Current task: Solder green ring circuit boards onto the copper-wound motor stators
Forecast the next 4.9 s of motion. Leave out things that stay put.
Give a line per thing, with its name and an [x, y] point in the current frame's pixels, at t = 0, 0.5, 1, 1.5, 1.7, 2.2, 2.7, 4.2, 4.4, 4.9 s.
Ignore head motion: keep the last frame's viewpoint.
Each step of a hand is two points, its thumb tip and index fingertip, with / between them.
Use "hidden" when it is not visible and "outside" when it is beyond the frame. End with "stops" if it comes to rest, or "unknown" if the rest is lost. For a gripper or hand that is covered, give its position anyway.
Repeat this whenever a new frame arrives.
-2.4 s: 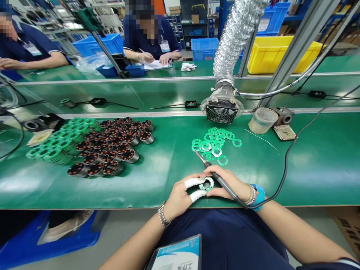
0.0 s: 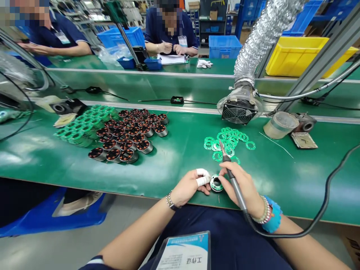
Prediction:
soldering iron: [235, 184] [258, 196] [256, 195] [249, 190] [235, 189] [235, 192] [228, 188] [258, 197] [244, 191] [238, 193]
left hand: [215, 178]/[211, 181] [215, 179]/[209, 180] [214, 178]/[209, 180] [214, 179]/[209, 180] [212, 178]/[209, 179] [218, 187]/[214, 187] [217, 185]/[213, 187] [214, 185]/[210, 186] [215, 185]/[211, 186] [212, 195]/[213, 196]
right hand: [223, 176]/[219, 168] [241, 190]/[234, 183] [237, 190]/[231, 185] [232, 185]/[226, 178] [220, 188]/[214, 176] [221, 190]/[221, 176] [218, 181]/[213, 174] [239, 192]/[232, 186] [228, 189]/[222, 180] [222, 193]/[223, 179]

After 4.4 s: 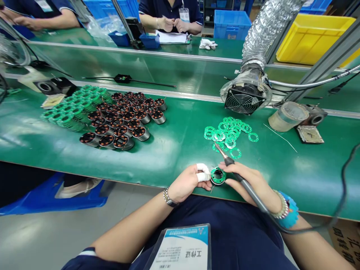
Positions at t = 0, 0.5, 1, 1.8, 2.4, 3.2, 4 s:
soldering iron: [245, 184] [239, 186] [236, 185] [267, 206] [270, 204] [269, 177] [236, 181]
left hand: [214, 177]/[210, 177] [210, 187]/[212, 187] [220, 183]/[214, 183] [217, 181]/[213, 183] [217, 181]/[213, 183] [218, 181]/[214, 184] [214, 174]/[212, 177]
right hand: [229, 181]/[223, 172] [222, 184]/[224, 171] [223, 178]/[219, 172] [247, 197]/[239, 193] [251, 196]/[242, 191] [248, 169]/[250, 157] [219, 177]/[221, 165]

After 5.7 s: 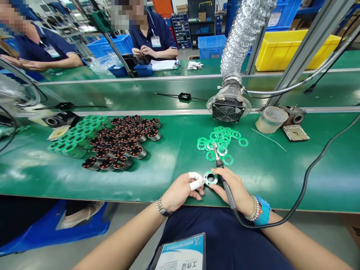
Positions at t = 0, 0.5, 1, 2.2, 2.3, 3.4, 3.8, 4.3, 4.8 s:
left hand: [208, 180]/[204, 186] [204, 176]/[203, 178] [201, 178]/[201, 183] [202, 177]/[203, 180] [204, 177]/[202, 179] [204, 177]/[203, 183] [202, 180]/[203, 180] [203, 180]/[204, 177] [203, 178]/[203, 181]

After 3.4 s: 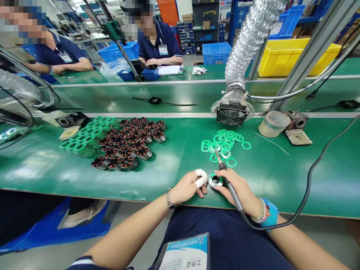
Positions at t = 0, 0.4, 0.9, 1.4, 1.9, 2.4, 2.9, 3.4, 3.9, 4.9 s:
soldering iron: [232, 190] [232, 189] [232, 189] [231, 188] [231, 189] [231, 189] [253, 172] [246, 168] [243, 167] [233, 186]
motor stator with green ring board: [215, 181] [215, 180] [217, 179] [217, 177] [219, 176] [220, 178] [215, 171] [194, 94] [169, 110] [169, 110]
copper-wound motor stator: [159, 137] [159, 137] [159, 137] [159, 137] [159, 137] [159, 137] [159, 137] [159, 137] [160, 137] [202, 181]
green ring circuit board: [231, 162] [231, 162] [231, 162] [231, 162] [231, 162] [231, 162] [231, 162] [231, 161] [231, 162] [221, 178]
left hand: [208, 178]/[207, 184] [206, 181]/[207, 181] [207, 181]/[208, 178] [207, 179]/[207, 182] [207, 179]/[207, 181] [206, 191]/[215, 178] [218, 185]/[217, 168] [201, 107]/[194, 103] [175, 136]/[170, 127] [200, 193]/[195, 164]
right hand: [217, 186]/[215, 174] [217, 186]/[215, 174] [217, 185]/[215, 174] [218, 186]/[215, 174] [218, 185]/[215, 174] [218, 186]/[215, 175] [238, 166]/[239, 157] [237, 164]/[236, 152] [233, 163]/[234, 151] [219, 183]/[216, 173]

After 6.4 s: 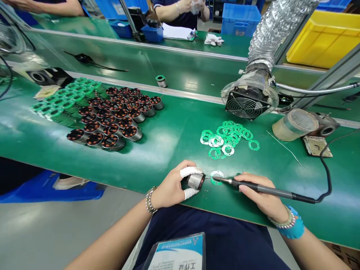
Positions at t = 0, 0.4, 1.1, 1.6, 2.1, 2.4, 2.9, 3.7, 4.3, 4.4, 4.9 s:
soldering iron: [256, 187] [255, 188] [255, 188] [259, 190] [250, 196] [252, 198] [253, 195] [252, 194] [242, 189] [232, 192] [225, 188]
copper-wound motor stator: [196, 181] [196, 181] [196, 181] [196, 181] [203, 183] stops
green ring circuit board: [217, 178] [217, 178] [217, 178] [217, 178] [229, 186] [231, 183] [229, 180] [229, 190] [219, 181] [213, 180] [206, 184]
left hand: [198, 188]/[203, 174] [198, 188]/[202, 174] [196, 187]/[202, 173] [197, 188]/[203, 174] [207, 197]/[206, 177] [209, 197]/[208, 175] [195, 197]/[201, 191] [210, 194]/[207, 174] [212, 194]/[208, 175] [211, 193]/[207, 175] [209, 196]/[203, 178]
right hand: [239, 186]/[234, 181] [237, 186]/[232, 182] [238, 187]/[232, 183] [239, 186]/[235, 179] [237, 188]/[229, 183] [235, 184]/[233, 176] [235, 182]/[234, 171] [228, 193]/[232, 174] [217, 189]/[225, 167] [212, 190]/[217, 168] [207, 195]/[204, 175]

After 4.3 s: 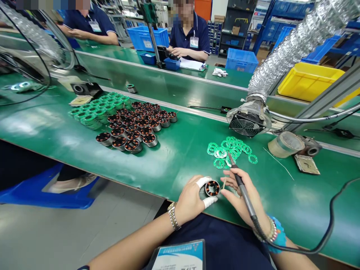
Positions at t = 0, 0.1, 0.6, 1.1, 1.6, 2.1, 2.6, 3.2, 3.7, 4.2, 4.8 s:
soldering iron: [244, 191] [235, 193] [229, 190] [240, 190] [237, 188] [237, 194] [233, 196] [231, 198] stops
green ring circuit board: [224, 185] [219, 185] [212, 189] stops
left hand: [217, 198]/[213, 181] [215, 197]/[213, 181] [214, 200]/[210, 183] [213, 199]/[214, 179] [215, 201]/[214, 184] [216, 200]/[212, 183] [216, 199]/[213, 183] [205, 191]/[208, 192] [204, 191]/[206, 190] [208, 188]/[208, 188] [205, 190]/[204, 190]
right hand: [223, 190]/[230, 172] [218, 192]/[223, 172] [213, 197]/[212, 179] [224, 186]/[222, 171] [222, 182]/[222, 171] [227, 188]/[223, 180] [217, 196]/[216, 180] [215, 197]/[215, 182] stops

